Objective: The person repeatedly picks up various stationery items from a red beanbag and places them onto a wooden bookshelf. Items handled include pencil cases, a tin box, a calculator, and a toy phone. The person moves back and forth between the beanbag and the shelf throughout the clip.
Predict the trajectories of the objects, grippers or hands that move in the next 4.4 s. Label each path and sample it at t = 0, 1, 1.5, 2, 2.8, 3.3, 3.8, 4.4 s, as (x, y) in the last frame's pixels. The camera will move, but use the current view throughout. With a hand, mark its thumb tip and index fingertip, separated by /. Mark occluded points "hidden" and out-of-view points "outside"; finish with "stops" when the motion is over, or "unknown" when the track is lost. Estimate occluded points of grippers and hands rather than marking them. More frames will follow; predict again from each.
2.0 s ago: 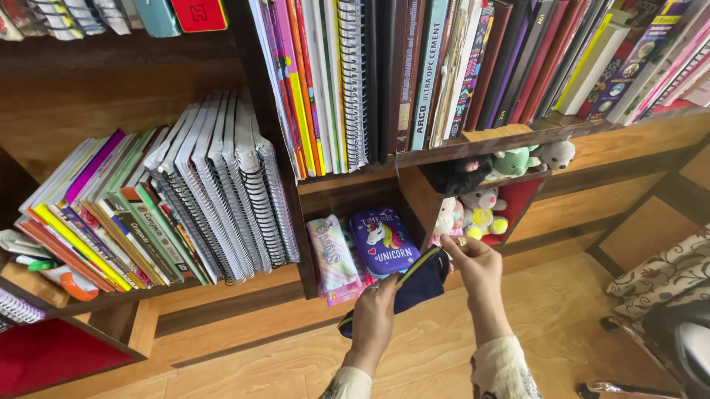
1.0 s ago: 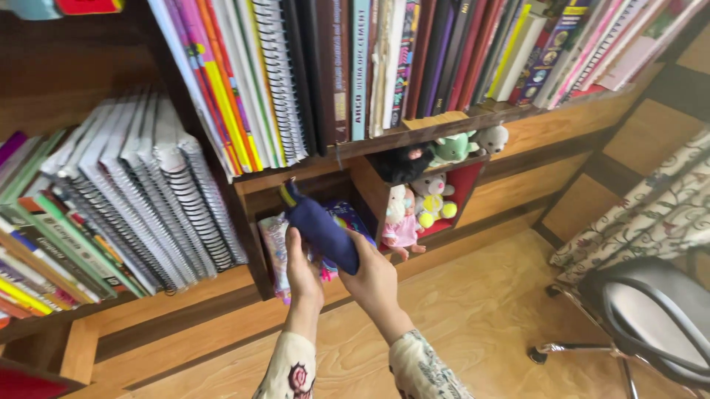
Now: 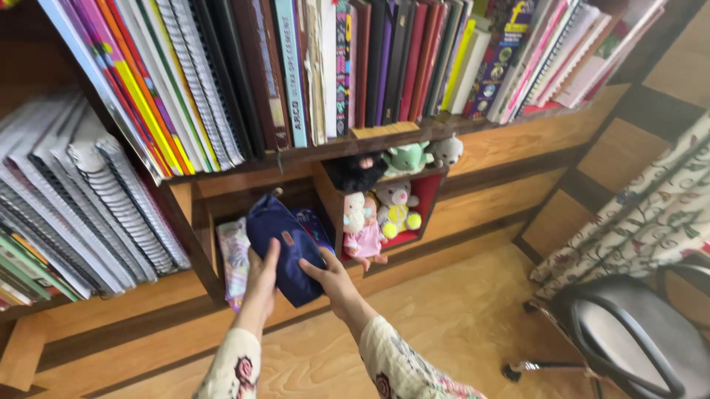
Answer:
navy blue pencil pouch with yellow zipper: (285, 249) (267, 232) (262, 232) (257, 232) (263, 241) (263, 241) (263, 241) hidden
left hand: (277, 229)/(258, 234) (264, 267)/(255, 246) (250, 273)/(241, 235) (243, 275)/(241, 239) (325, 276)/(331, 259) (350, 289)/(357, 269) (393, 335)/(405, 315) outside
right hand: (297, 260)/(302, 249) (288, 255)/(291, 238) (288, 250)/(280, 230) (278, 252)/(278, 228) (405, 282)/(400, 273) (495, 382)/(499, 364) outside unknown

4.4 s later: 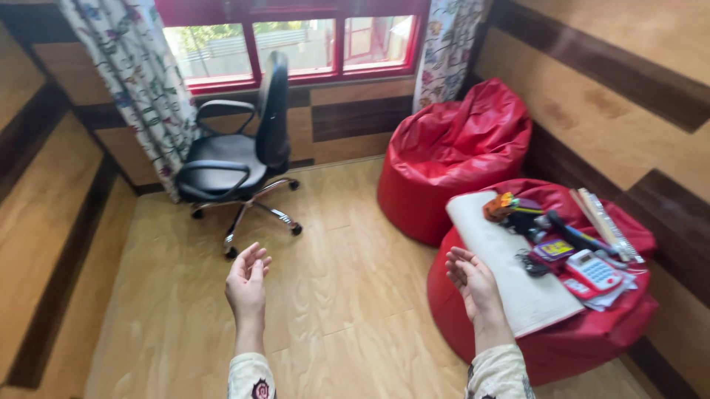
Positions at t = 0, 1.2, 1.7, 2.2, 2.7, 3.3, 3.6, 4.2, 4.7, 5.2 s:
dark gray pencil pouch with metal zipper: hidden (546, 220) (546, 220) (546, 220) (546, 220) (548, 217) (561, 200) (589, 187) (534, 192) (443, 253)
left hand: (258, 264)/(257, 244) (534, 143)/(539, 134) (572, 137)/(574, 131) (584, 158)/(586, 154) (556, 165)/(561, 162) (521, 165)/(526, 164) (536, 158)/(542, 158) (614, 162)/(611, 162) (562, 178)/(557, 178) (482, 263)/(472, 258)
right hand: (458, 263)/(454, 250) (643, 191)/(640, 186) (678, 181)/(673, 177) (660, 185)/(650, 183) (580, 212)/(576, 208) (558, 207)/(559, 207) (582, 181)/(588, 182) (627, 145)/(613, 143) (611, 184)/(598, 181) (522, 253)/(512, 249)

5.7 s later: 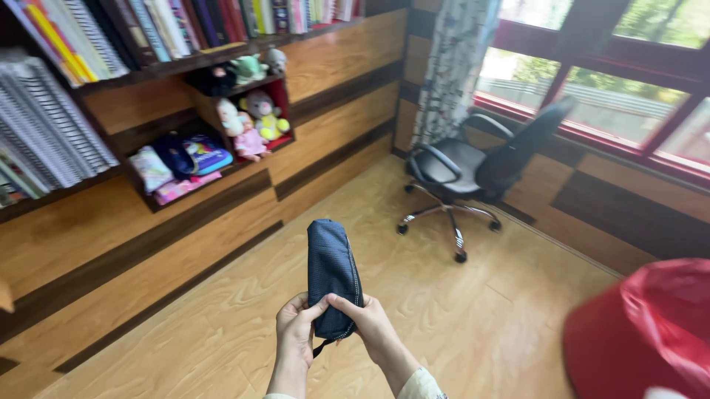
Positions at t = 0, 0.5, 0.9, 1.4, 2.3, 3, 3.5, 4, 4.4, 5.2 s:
dark gray pencil pouch with metal zipper: (334, 277) (272, 196) (249, 169) (189, 141) (195, 137) (193, 135) (189, 128) (192, 134) (192, 134) hidden
left hand: (329, 297)/(324, 297) (264, 195)/(264, 204) (242, 165)/(245, 167) (179, 126)/(179, 128) (174, 134)/(173, 131) (186, 140)/(177, 137) (175, 116)/(168, 106) (215, 106)/(215, 98) (298, 96)/(301, 83) (523, 191)/(539, 180)
right hand: (328, 297)/(331, 308) (272, 199)/(276, 201) (244, 165)/(244, 167) (181, 128)/(184, 133) (206, 146)/(211, 138) (189, 145)/(188, 132) (184, 112)/(184, 115) (237, 120)/(237, 124) (332, 142)/(334, 144) (575, 304)/(579, 299)

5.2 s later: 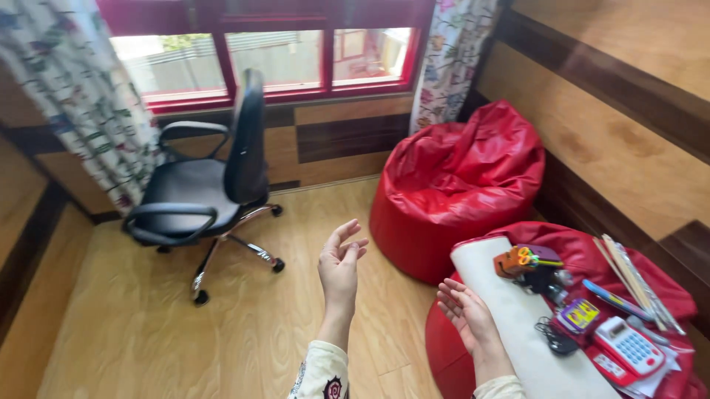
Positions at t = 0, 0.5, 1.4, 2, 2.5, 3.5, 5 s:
black fabric pencil pouch: (540, 279) (540, 279) (540, 279) (542, 259) (583, 226) (488, 156) outside
left hand: (353, 247)/(355, 222) (442, 168)/(450, 157) (527, 185)/(531, 186) (504, 200)/(507, 201) (535, 191)/(541, 192) (463, 147)/(456, 147) outside
right hand: (453, 293)/(447, 282) (522, 229)/(517, 224) (563, 264)/(559, 264) (551, 262)/(548, 270) (605, 222)/(599, 227) (528, 158)/(527, 150) outside

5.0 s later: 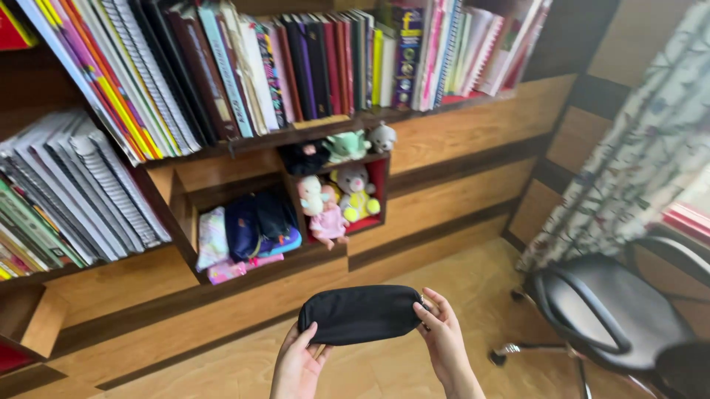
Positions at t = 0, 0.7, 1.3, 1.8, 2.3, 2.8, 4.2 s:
black fabric pencil pouch: (362, 314) (260, 216) (263, 198) (263, 200) (259, 196) (258, 195) (246, 196)
left hand: (317, 326)/(311, 316) (241, 212)/(241, 203) (257, 201)/(256, 196) (263, 210)/(261, 205) (260, 214)/(251, 205) (260, 218)/(256, 209) (298, 248)/(303, 230)
right hand: (417, 306)/(423, 290) (299, 241)/(302, 241) (278, 217)/(286, 216) (277, 218)/(288, 220) (279, 218)/(280, 218) (282, 227)/(281, 216) (387, 323)/(399, 315)

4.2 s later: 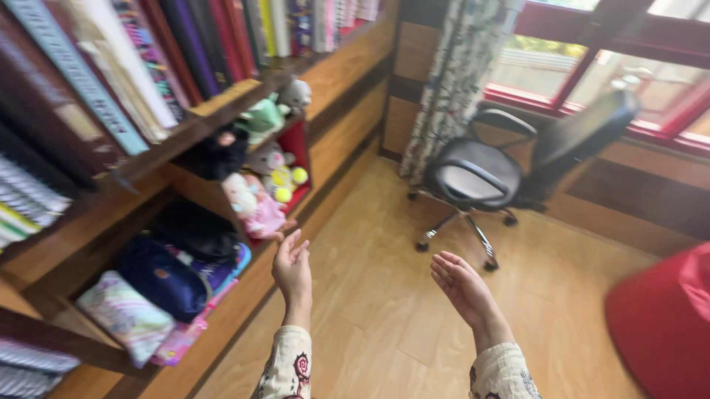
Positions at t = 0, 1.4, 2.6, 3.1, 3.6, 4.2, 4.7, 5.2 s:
left hand: (304, 252)/(297, 230) outside outside outside outside outside outside outside
right hand: (445, 265)/(443, 253) outside outside outside outside outside outside outside

